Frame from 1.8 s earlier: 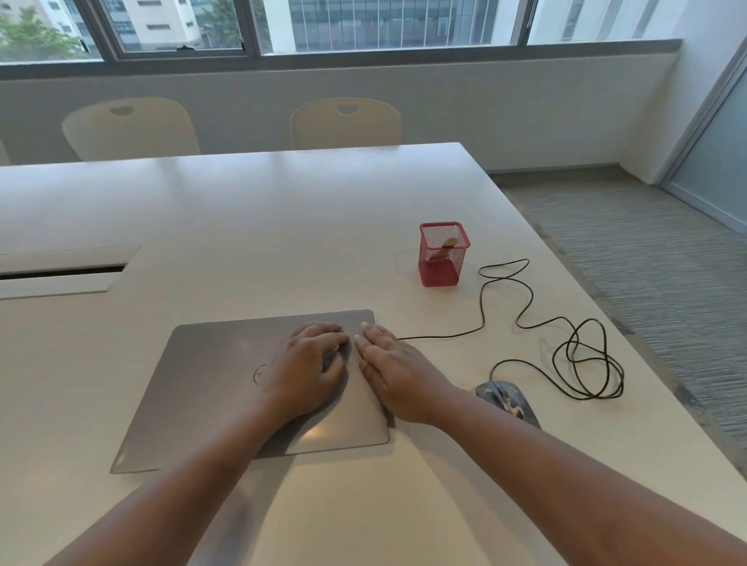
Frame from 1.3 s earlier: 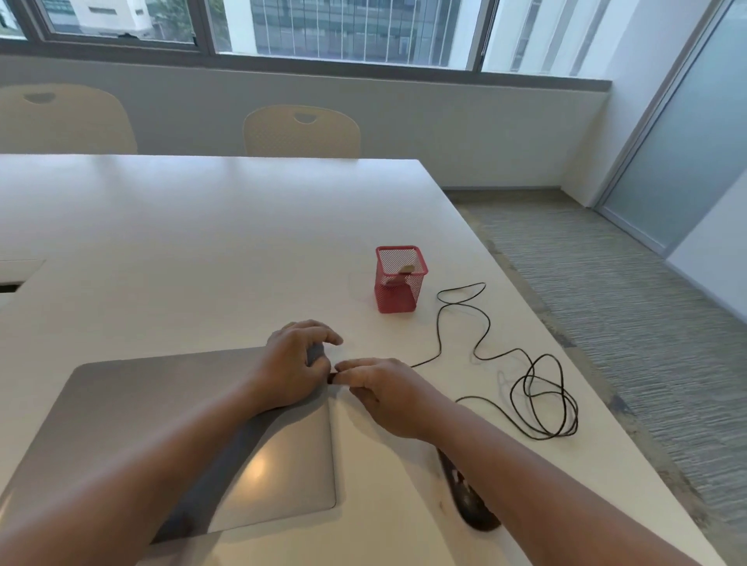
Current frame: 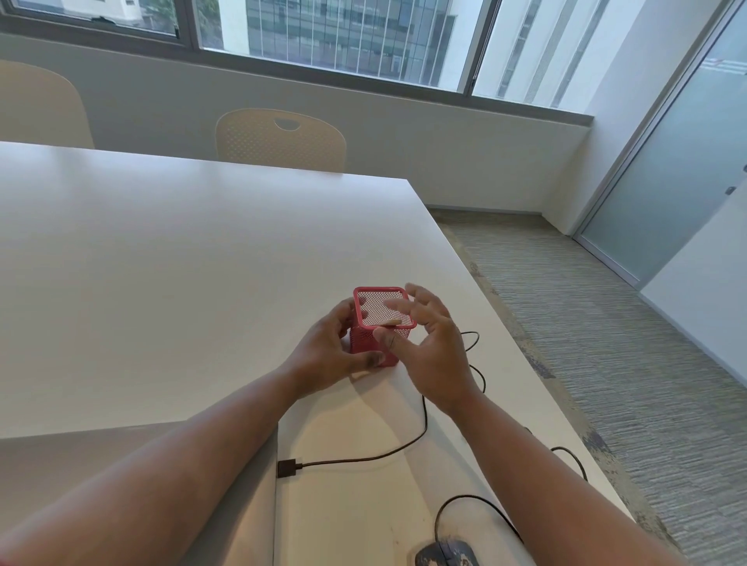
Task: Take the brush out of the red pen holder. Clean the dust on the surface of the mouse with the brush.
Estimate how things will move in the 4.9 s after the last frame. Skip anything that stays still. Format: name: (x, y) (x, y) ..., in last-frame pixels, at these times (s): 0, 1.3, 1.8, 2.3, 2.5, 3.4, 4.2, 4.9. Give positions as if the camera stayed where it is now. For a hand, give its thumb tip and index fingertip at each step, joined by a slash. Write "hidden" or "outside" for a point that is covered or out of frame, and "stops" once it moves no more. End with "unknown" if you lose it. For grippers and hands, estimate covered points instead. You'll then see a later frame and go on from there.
wooden brush with pink bristles: (383, 330) (455, 340) (528, 468) (554, 541) (563, 558) outside outside hidden
black wired mouse: (447, 557) (447, 557) (447, 557) outside outside outside outside outside
left hand: (377, 362)/(370, 307) (374, 388)/(348, 307) outside/(443, 487) outside/(430, 500) outside/(434, 503) outside/(466, 527) outside unknown
right hand: (377, 333)/(383, 301) (480, 334)/(497, 328) (536, 451)/(559, 451) (576, 534)/(571, 509) (579, 543)/(584, 537) outside outside unknown

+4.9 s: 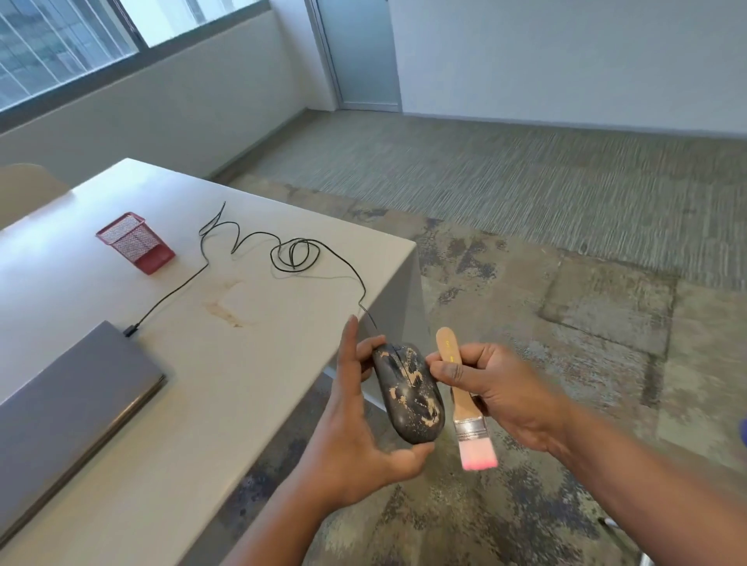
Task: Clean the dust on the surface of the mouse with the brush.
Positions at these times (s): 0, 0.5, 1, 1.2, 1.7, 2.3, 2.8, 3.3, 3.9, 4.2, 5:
wooden brush with pink bristles: (463, 403) (486, 422) (484, 384) (507, 359) (493, 346) (484, 375) (499, 374) (483, 363) (478, 352) (469, 350) (488, 352)
black wired mouse: (409, 392) (422, 408) (411, 404) (407, 405) (410, 406) (405, 396) (404, 399) (413, 395) (416, 409) stops
left hand: (427, 452)/(355, 324) (445, 469)/(378, 349) (440, 462)/(373, 343) (440, 467)/(372, 346) (446, 471)/(381, 346) (440, 452)/(376, 341) (436, 459)/(376, 352) (442, 456)/(381, 352) (444, 474)/(382, 358) (440, 473)/(384, 356) (443, 474)/(389, 357)
right hand: (436, 369)/(424, 368) (458, 388)/(441, 383) (479, 346)/(476, 357) (511, 322)/(508, 337) (511, 338)/(502, 335) (489, 380)/(492, 364) (507, 373)/(501, 359) (495, 350)/(486, 344) (484, 346)/(483, 339) (471, 347)/(467, 338) (491, 340)/(487, 335)

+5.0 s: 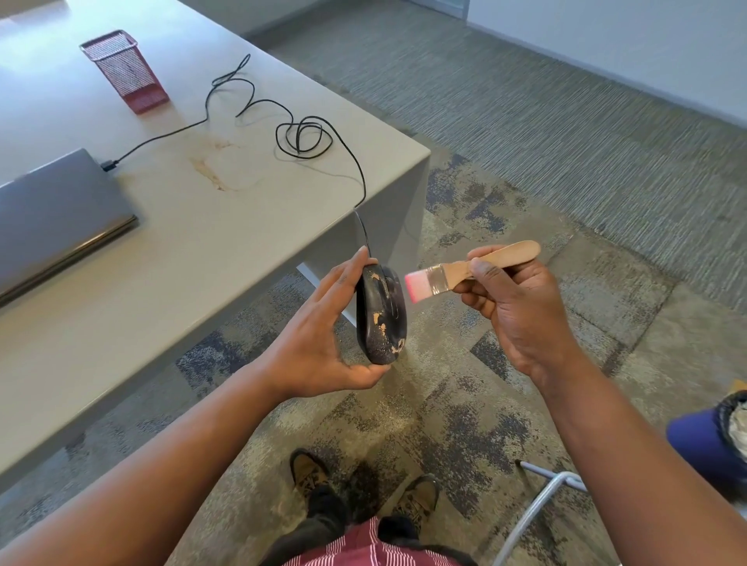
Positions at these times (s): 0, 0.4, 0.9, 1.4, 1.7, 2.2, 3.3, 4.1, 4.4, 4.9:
wooden brush with pink bristles: (467, 271) (447, 262) (449, 259) (448, 267) (443, 287) (461, 283) (437, 298) (420, 305) (452, 318) (439, 288)
black wired mouse: (382, 313) (388, 309) (386, 305) (378, 301) (371, 288) (372, 289) (372, 293) (378, 290) stops
left hand: (386, 370)/(365, 250) (392, 365)/(366, 250) (390, 361)/(366, 246) (386, 354)/(359, 242) (380, 340)/(343, 239) (382, 338)/(345, 237) (386, 344)/(343, 237) (387, 341)/(343, 221) (389, 340)/(345, 220) (394, 343)/(349, 226)
right hand: (474, 260)/(472, 254) (455, 258)/(450, 255) (458, 253)/(455, 251) (458, 263)/(458, 257) (453, 280)/(453, 274) (469, 274)/(468, 269) (442, 294)/(437, 290) (420, 319)/(408, 303) (456, 325)/(448, 312) (446, 277)/(450, 274)

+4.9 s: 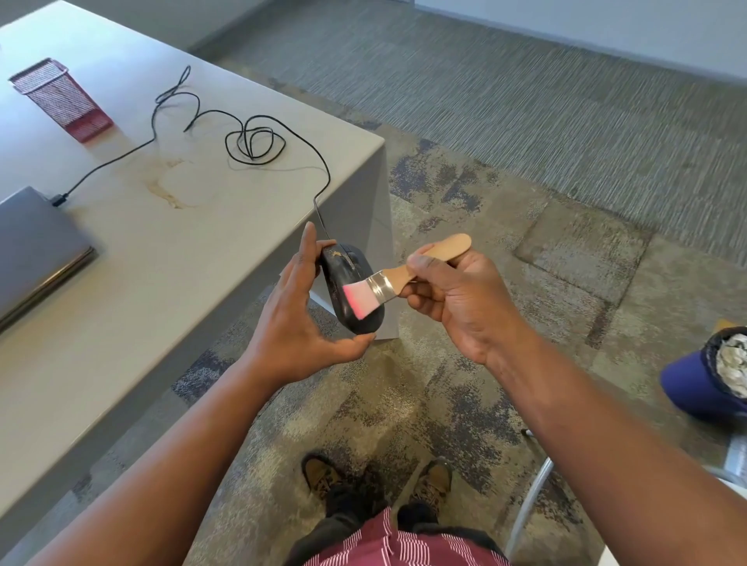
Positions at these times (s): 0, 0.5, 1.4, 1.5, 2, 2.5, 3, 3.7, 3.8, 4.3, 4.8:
wooden brush with pink bristles: (405, 274) (409, 280) (393, 271) (394, 270) (395, 238) (392, 218) (401, 242) (407, 225) (413, 222) (422, 226) (419, 250)
black wired mouse: (351, 287) (349, 289) (351, 297) (352, 297) (364, 307) (363, 308) (356, 305) (363, 315) (364, 313) (363, 309) (357, 302)
left hand: (369, 335)/(309, 226) (368, 337)/(304, 229) (369, 341)/(292, 216) (371, 341)/(294, 216) (374, 354)/(312, 224) (367, 353)/(307, 223) (368, 354)/(305, 226) (371, 363)/(319, 233) (369, 362)/(319, 233) (367, 354)/(312, 232) (361, 345)/(300, 230)
right hand: (409, 263)/(414, 259) (419, 268)/(425, 264) (391, 270)/(388, 267) (393, 267)/(392, 266) (400, 219)/(406, 218) (397, 205)/(408, 203) (404, 222)/(407, 206) (406, 209)/(418, 203) (414, 202)/(425, 198) (429, 201)/(433, 204) (427, 221)/(435, 223)

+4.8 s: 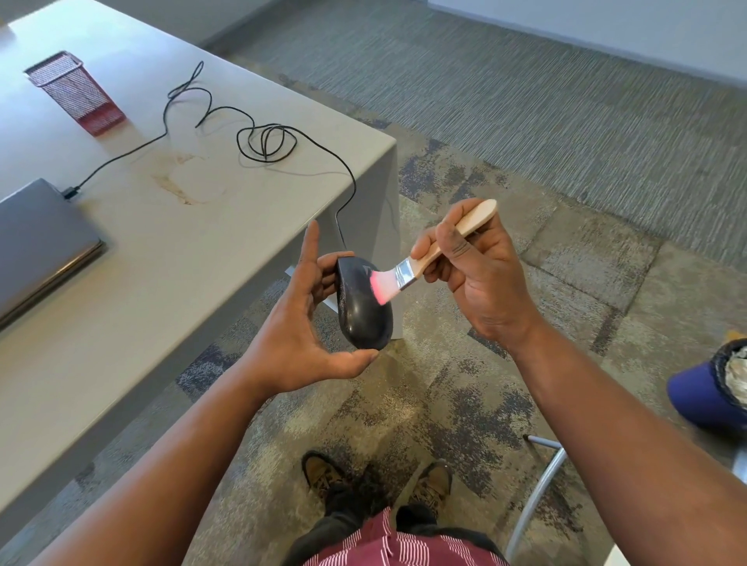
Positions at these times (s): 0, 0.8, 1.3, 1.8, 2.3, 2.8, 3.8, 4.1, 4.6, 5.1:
wooden brush with pink bristles: (430, 253) (413, 297) (410, 310) (395, 232) (382, 275) (414, 298) (440, 243) (409, 239) (413, 287) (436, 234)
black wired mouse: (364, 303) (371, 303) (372, 300) (368, 298) (362, 296) (354, 292) (361, 293) (368, 296) (359, 287) (365, 296)
left hand: (367, 347)/(309, 230) (379, 351)/(322, 225) (383, 352)/(338, 227) (381, 347)/(337, 215) (375, 342)/(324, 209) (372, 340)/(323, 210) (380, 342)/(334, 211) (383, 341)/(338, 210) (377, 335)/(324, 207) (384, 345)/(334, 213)
right hand: (438, 224)/(447, 227) (395, 279)/(401, 289) (393, 286)/(400, 298) (396, 238)/(387, 226) (385, 284)/(369, 275) (415, 307)/(404, 305) (445, 227)/(443, 229) (419, 226)/(416, 227) (421, 275)/(417, 277) (442, 226)/(439, 221)

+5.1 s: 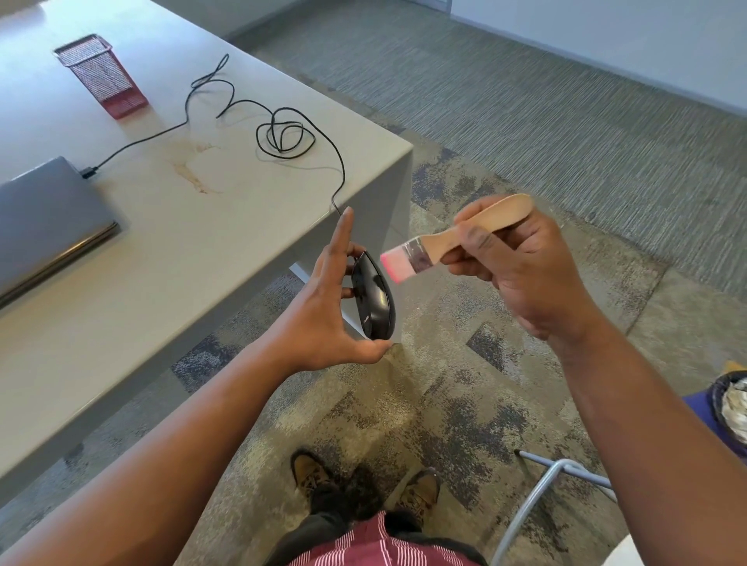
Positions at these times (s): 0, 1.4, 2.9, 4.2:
wooden brush with pink bristles: (449, 240) (430, 304) (432, 296) (423, 279)
right hand: (456, 232)/(453, 227) (432, 296)/(431, 303) (428, 284)/(427, 289) (408, 284)/(417, 275)

